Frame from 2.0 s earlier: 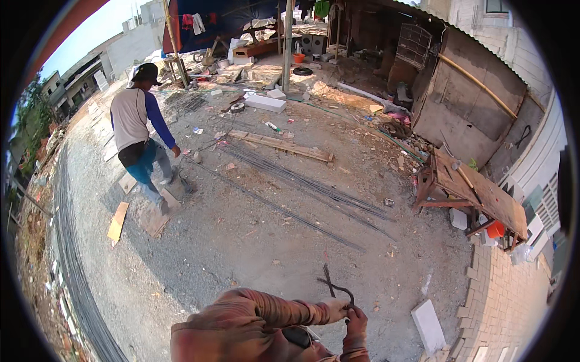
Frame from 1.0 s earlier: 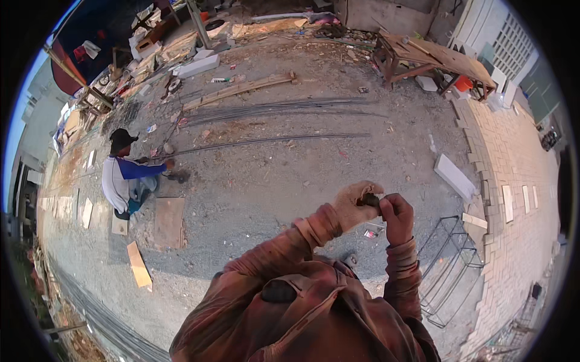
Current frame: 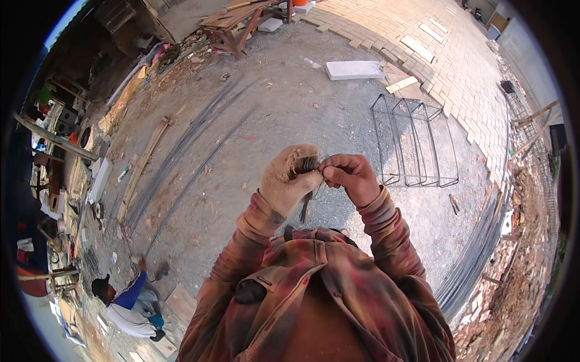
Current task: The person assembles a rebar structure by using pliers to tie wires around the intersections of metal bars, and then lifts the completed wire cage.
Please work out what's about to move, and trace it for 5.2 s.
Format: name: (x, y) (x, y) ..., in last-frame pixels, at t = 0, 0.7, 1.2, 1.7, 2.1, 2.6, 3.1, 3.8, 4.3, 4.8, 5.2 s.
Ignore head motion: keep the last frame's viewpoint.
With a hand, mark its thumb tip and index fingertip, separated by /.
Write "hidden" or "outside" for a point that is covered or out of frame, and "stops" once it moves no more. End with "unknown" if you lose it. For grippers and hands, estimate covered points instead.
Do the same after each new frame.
folded bundle of dark tie wire: (307, 168) (348, 191) (386, 198) (369, 178) (356, 165) (343, 151) stops
long thin strand of tie wire: hidden hidden (515, 181) (478, 202) (469, 170) (432, 159) (443, 147) (490, 125) (460, 111) (420, 102) (415, 106)
left hand: (318, 177)/(315, 156) (376, 182)/(378, 180) (407, 186)/(408, 183) (392, 143)/(392, 141) (373, 136)/(374, 133) (437, 139)/(437, 145) (457, 97)/(457, 93) (486, 130)/(488, 128) (459, 113)/(459, 116) (381, 18)/(383, 22) (344, 4)/(346, 9)
right hand: (328, 170)/(325, 173) (393, 189)/(385, 194) (526, 208)/(517, 209) (503, 203)/(494, 201) (465, 170)/(459, 173) (428, 169)/(427, 173) (430, 209)/(426, 207) (496, 127)/(504, 120) (463, 120)/(468, 112) (428, 161)/(428, 156) (442, 187)/(439, 185)

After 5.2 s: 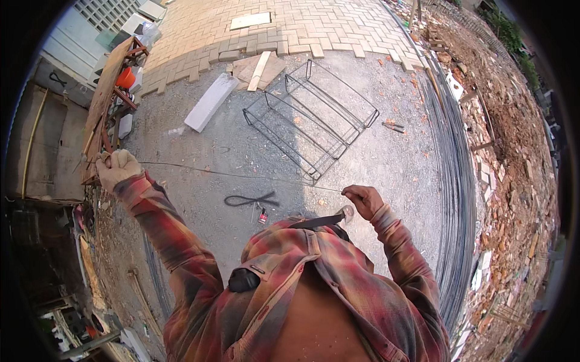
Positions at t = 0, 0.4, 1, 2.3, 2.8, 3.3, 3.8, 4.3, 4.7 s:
long thin strand of tie wire: (237, 176) (243, 183) (270, 186) (257, 195) (274, 142) (289, 144) (289, 153) (276, 190) (283, 176)
left hand: (98, 156)/(103, 162) (124, 148)/(129, 145) (196, 141)/(181, 129) (161, 151)/(154, 145) (164, 142)/(167, 137) (153, 129)/(155, 123) (154, 133)/(156, 126) (144, 138)/(147, 132) (151, 131)/(156, 126)
right hand: (348, 195)/(344, 192) (354, 194)/(349, 191) (370, 215)/(367, 212) (376, 212)/(373, 211) (366, 201)/(362, 201) (413, 177)/(407, 176) (399, 200)/(398, 199) (405, 233)/(401, 232) (407, 232)/(404, 233)

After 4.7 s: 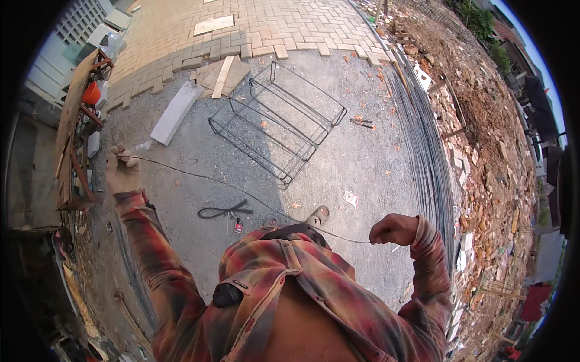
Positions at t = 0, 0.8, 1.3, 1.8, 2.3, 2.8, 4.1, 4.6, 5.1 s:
long thin strand of tie wire: (249, 195) (282, 148) (314, 142) (387, 122) (417, 111) (419, 76) (409, 98) (367, 97) (335, 99)
left hand: (110, 158)/(113, 151) (108, 140)/(115, 135) (137, 103)/(144, 104) (229, 45)/(237, 51) (302, 37)/(303, 42) (335, 34)/(335, 37) (406, 133)/(404, 139) (348, 109)/(341, 108) (341, 113)/(333, 114)
right hand: (385, 234)/(382, 234) (406, 180)/(403, 177) (416, 186)/(413, 186) (446, 175)/(443, 175) (464, 164)/(461, 170) (476, 131)/(474, 135) (421, 103)/(426, 107) (349, 97)/(347, 92) (330, 119)/(326, 121)

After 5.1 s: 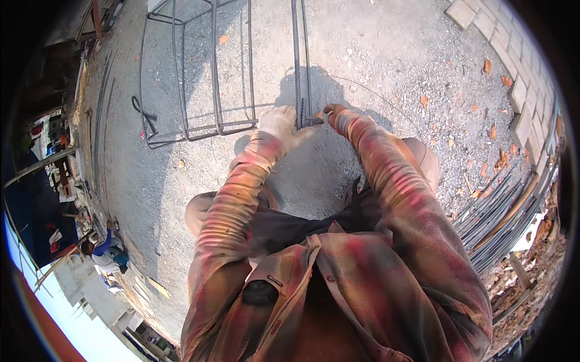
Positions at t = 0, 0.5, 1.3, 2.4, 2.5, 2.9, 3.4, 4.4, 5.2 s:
long thin strand of tie wire: (385, 98) (397, 109) (398, 111) (395, 110) (395, 108) (399, 110) (399, 112) (363, 88) (350, 88)
left hand: (313, 129)/(294, 115) (311, 133)/(292, 123) (316, 127)/(296, 126) (319, 123)/(298, 121) (316, 124)/(297, 120) (320, 126)/(297, 123) (311, 121)/(296, 120) (311, 133)/(306, 107) (311, 133)/(296, 116)
right hand: (330, 116)/(328, 110) (308, 134)/(321, 117) (313, 130)/(322, 117) (310, 131)/(322, 117) (310, 129)/(322, 115) (310, 129)/(323, 116) (310, 130)/(321, 119) (324, 122)/(318, 115) (311, 120)/(314, 119)

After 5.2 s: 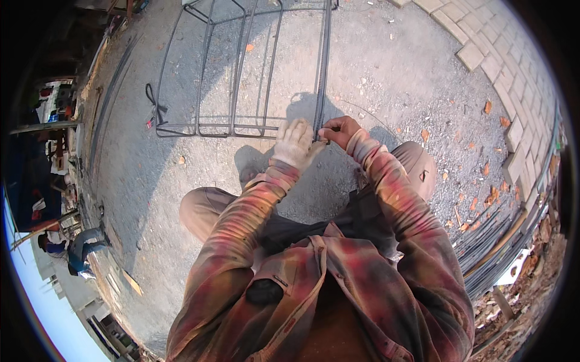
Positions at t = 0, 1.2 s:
long thin strand of tie wire: (362, 110) (426, 92)
right hand: (322, 134)/(324, 134) (447, 134)/(442, 130)

